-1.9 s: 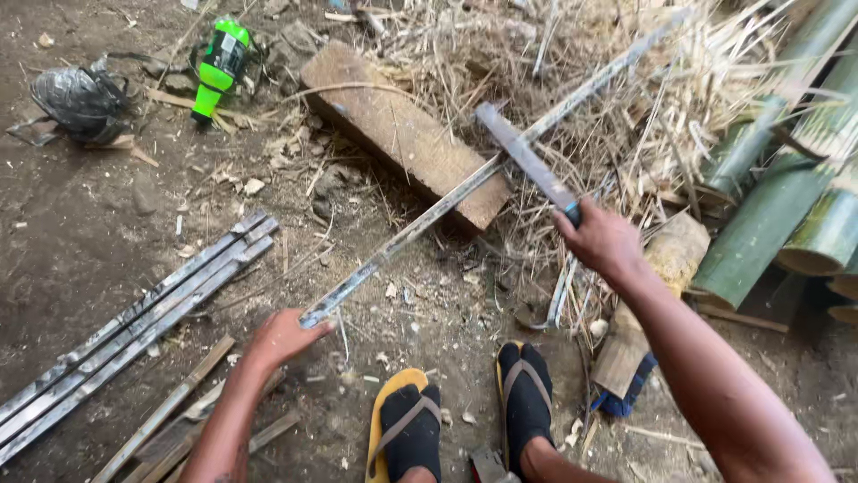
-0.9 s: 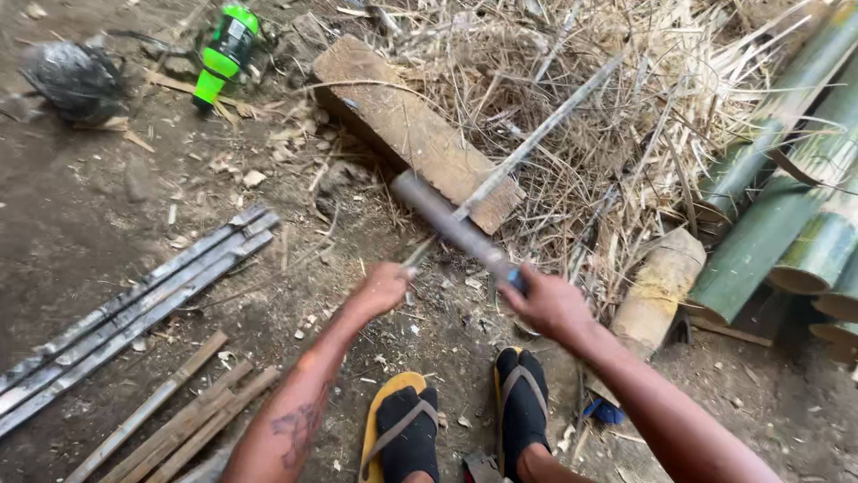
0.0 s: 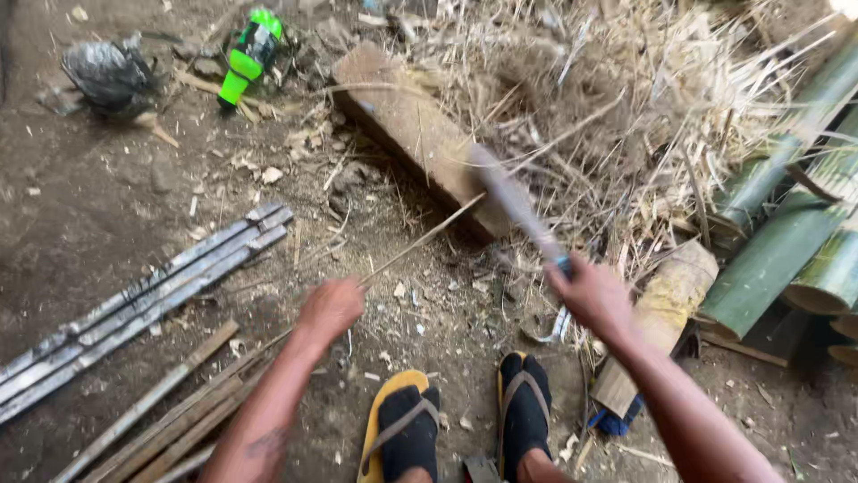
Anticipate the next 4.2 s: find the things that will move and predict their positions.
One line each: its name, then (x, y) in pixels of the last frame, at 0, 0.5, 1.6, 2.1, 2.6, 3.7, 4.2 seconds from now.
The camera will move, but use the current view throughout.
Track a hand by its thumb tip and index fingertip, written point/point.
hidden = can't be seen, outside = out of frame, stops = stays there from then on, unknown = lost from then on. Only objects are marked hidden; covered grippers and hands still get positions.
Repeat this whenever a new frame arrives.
machete with dark handle: (521, 209) (447, 274) (531, 190) (548, 203) (516, 206) (459, 251) (532, 204)
long thin bamboo strip: (382, 268) (389, 269) (309, 295) (327, 295) (374, 276) (393, 277) (362, 287)
left hand: (366, 285)/(355, 299) (367, 291)/(368, 289) (296, 315)/(282, 325) (327, 305)/(315, 303) (381, 276)/(375, 282) (397, 280)/(391, 294) (354, 301)/(342, 317)
right hand: (546, 272)/(563, 282) (493, 301)/(515, 288) (557, 251)/(580, 261) (576, 261)/(597, 266) (529, 257)/(549, 280) (500, 291)/(521, 294) (551, 252)/(564, 262)

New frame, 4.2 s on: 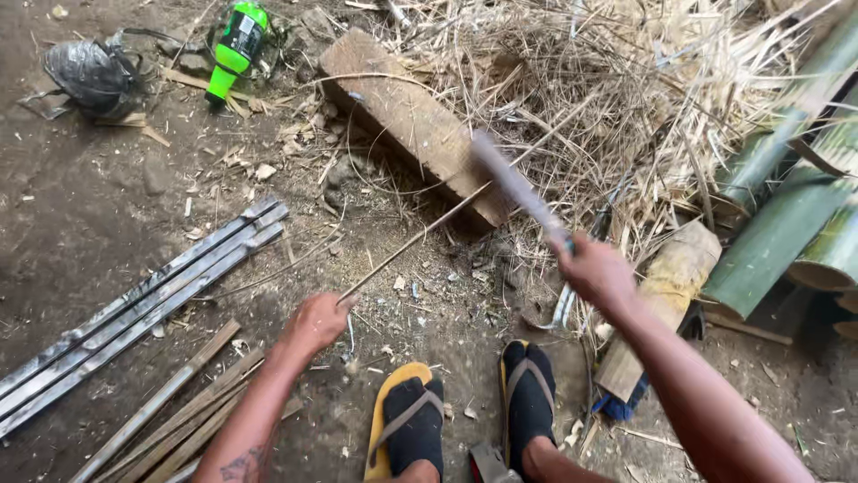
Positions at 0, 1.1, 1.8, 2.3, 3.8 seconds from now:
machete with dark handle: (527, 196) (510, 211) (455, 267) (550, 183) (513, 225)
long thin bamboo strip: (359, 284) (333, 291) (310, 306) (258, 304) (294, 155)
left hand: (351, 299)/(340, 315) (362, 277)/(362, 263) (359, 276)/(349, 287) (298, 278)/(296, 289) (240, 96)/(275, 98)
right hand: (547, 244)/(561, 254) (535, 262)/(554, 274) (506, 289)/(531, 292) (562, 254)/(550, 276) (532, 297)/(524, 323)

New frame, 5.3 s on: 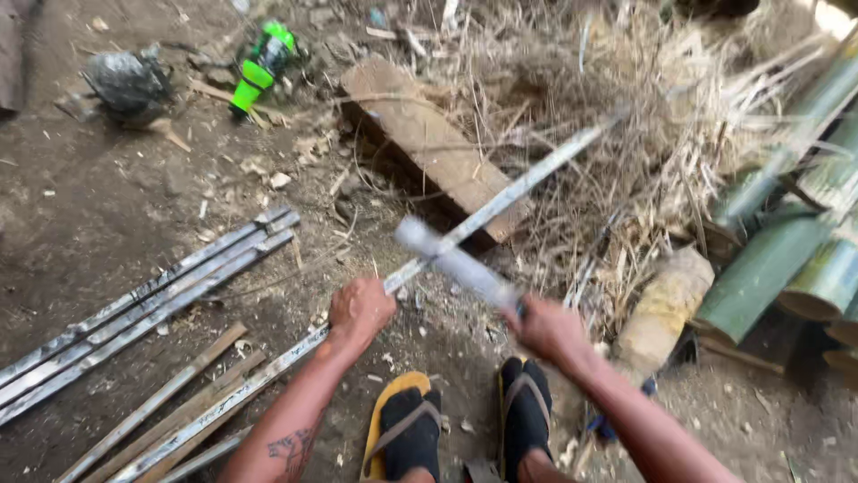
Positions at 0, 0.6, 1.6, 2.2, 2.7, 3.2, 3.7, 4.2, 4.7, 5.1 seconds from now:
machete with dark handle: (466, 271) (521, 230) (528, 226) (540, 213) (664, 179) (506, 234) (479, 242) (447, 282) (530, 216) (519, 212)
long thin bamboo strip: (373, 297) (387, 285) (354, 302) (344, 301) (330, 321) (351, 305) (392, 285) (379, 294) (374, 292) (324, 311)
left hand: (386, 294)/(384, 291) (389, 294)/(382, 299) (374, 298)/(364, 300) (348, 311)/(343, 319) (329, 333)/(317, 331) (314, 344)/(302, 340) (389, 292)/(384, 297) (361, 308)/(356, 307) (409, 283)/(396, 283) (349, 304)/(340, 310)
right hand: (490, 313)/(517, 317) (532, 291)/(556, 304) (549, 273)/(568, 292) (561, 266)/(578, 275) (649, 233)/(657, 260) (536, 281)/(563, 291) (501, 296)/(520, 310) (496, 300)/(520, 297) (532, 276)/(550, 289) (532, 263)/(546, 285)

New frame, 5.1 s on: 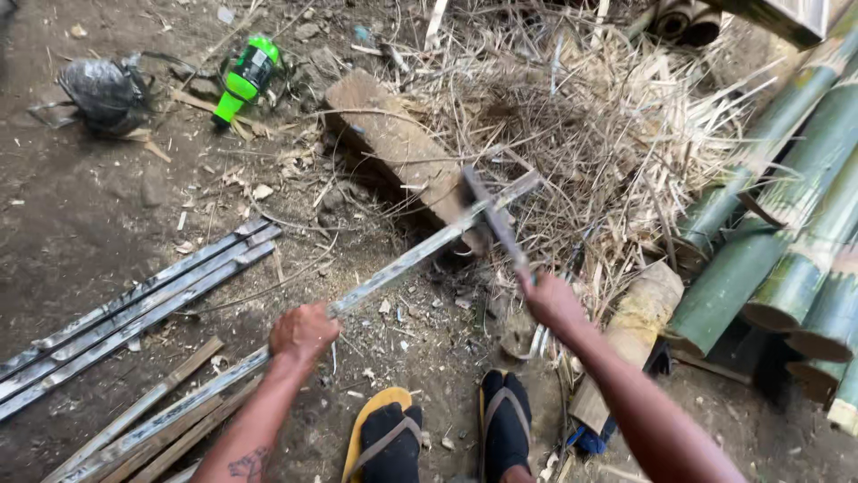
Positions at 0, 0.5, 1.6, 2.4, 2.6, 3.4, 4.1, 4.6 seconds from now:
machete with dark handle: (499, 225) (446, 283) (496, 245) (457, 295) (474, 262) (476, 263) (457, 308) (532, 276)
long thin bamboo strip: (306, 326) (313, 340) (303, 340) (298, 345) (303, 340) (296, 335) (301, 356) (318, 306)
left hand: (332, 319)/(323, 324) (328, 336)/(325, 334) (305, 339)/(291, 335) (347, 312)/(347, 311) (346, 316)/(347, 311) (339, 313)/(335, 321) (342, 322)/(340, 319) (381, 269)/(366, 269)
right hand: (512, 275)/(527, 297) (489, 312)/(518, 333) (529, 286)/(549, 299) (502, 328)/(526, 320) (513, 306)/(532, 311) (512, 306)/(537, 314) (505, 333)/(527, 319) (534, 295)/(528, 317)

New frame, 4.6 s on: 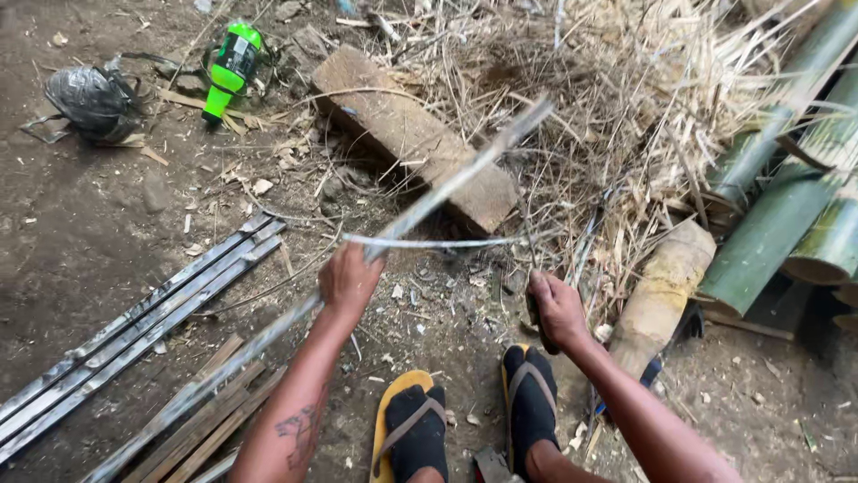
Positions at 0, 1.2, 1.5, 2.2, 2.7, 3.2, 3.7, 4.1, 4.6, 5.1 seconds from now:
machete with dark handle: (532, 255) (526, 258) (513, 261) (448, 279) (458, 276) (466, 262) (555, 192) (439, 271) (461, 240) (470, 247)
long thin bamboo strip: (319, 298) (318, 268) (305, 278) (398, 284) (397, 290) (351, 307) (289, 345) (402, 279) (361, 302) (322, 320)
left hand: (380, 258)/(365, 258) (530, 291)/(534, 248) (298, 297)/(288, 279) (402, 291)/(396, 308) (383, 291)/(381, 305) (339, 320)/(335, 312) (295, 338)/(293, 345) (407, 283)/(402, 291) (364, 312)/(358, 328) (306, 342)/(303, 343)
right hand: (534, 274)/(531, 297) (514, 321)/(515, 337) (515, 327)/(534, 338) (488, 313)/(516, 305) (504, 305)/(530, 310) (508, 299)/(535, 306) (571, 233)/(599, 246) (474, 313)/(506, 314) (508, 285)/(521, 283) (524, 281)/(546, 284)

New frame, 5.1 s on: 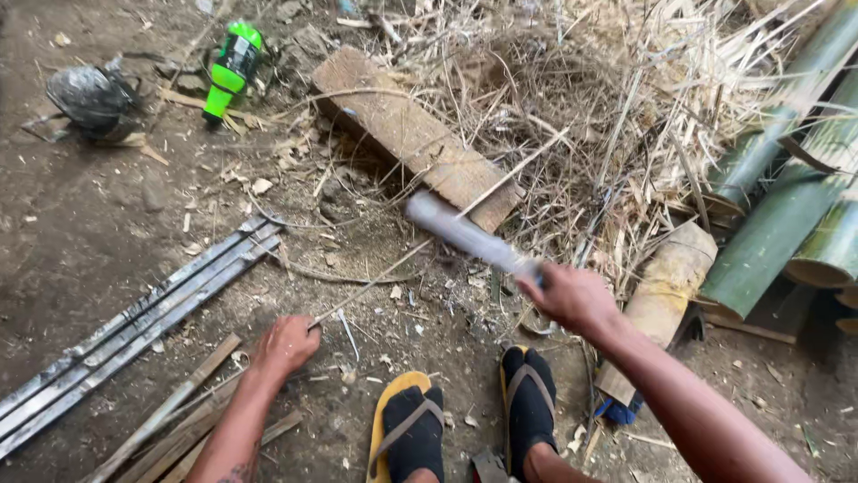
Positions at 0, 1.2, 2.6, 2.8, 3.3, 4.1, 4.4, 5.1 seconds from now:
machete with dark handle: (477, 241) (498, 218) (529, 192) (466, 251) (481, 228) (495, 234) (496, 242) (274, 355)
long thin bamboo strip: (328, 313) (365, 292) (350, 294) (349, 289) (308, 308) (276, 352) (248, 402) outside
left hand: (312, 333)/(309, 334) (377, 300)/(369, 306) (335, 316)/(323, 323) (325, 314)/(318, 319) (307, 321)/(294, 326) (351, 312)/(335, 296) (415, 287)/(411, 276) (202, 433)/(203, 420)
right hand: (531, 277)/(553, 280) (530, 262)/(556, 278) (542, 248)/(560, 258) (516, 287)/(540, 286) (520, 266)/(546, 278) (526, 279)/(551, 286) (529, 294)/(549, 305) (327, 403)/(358, 391)

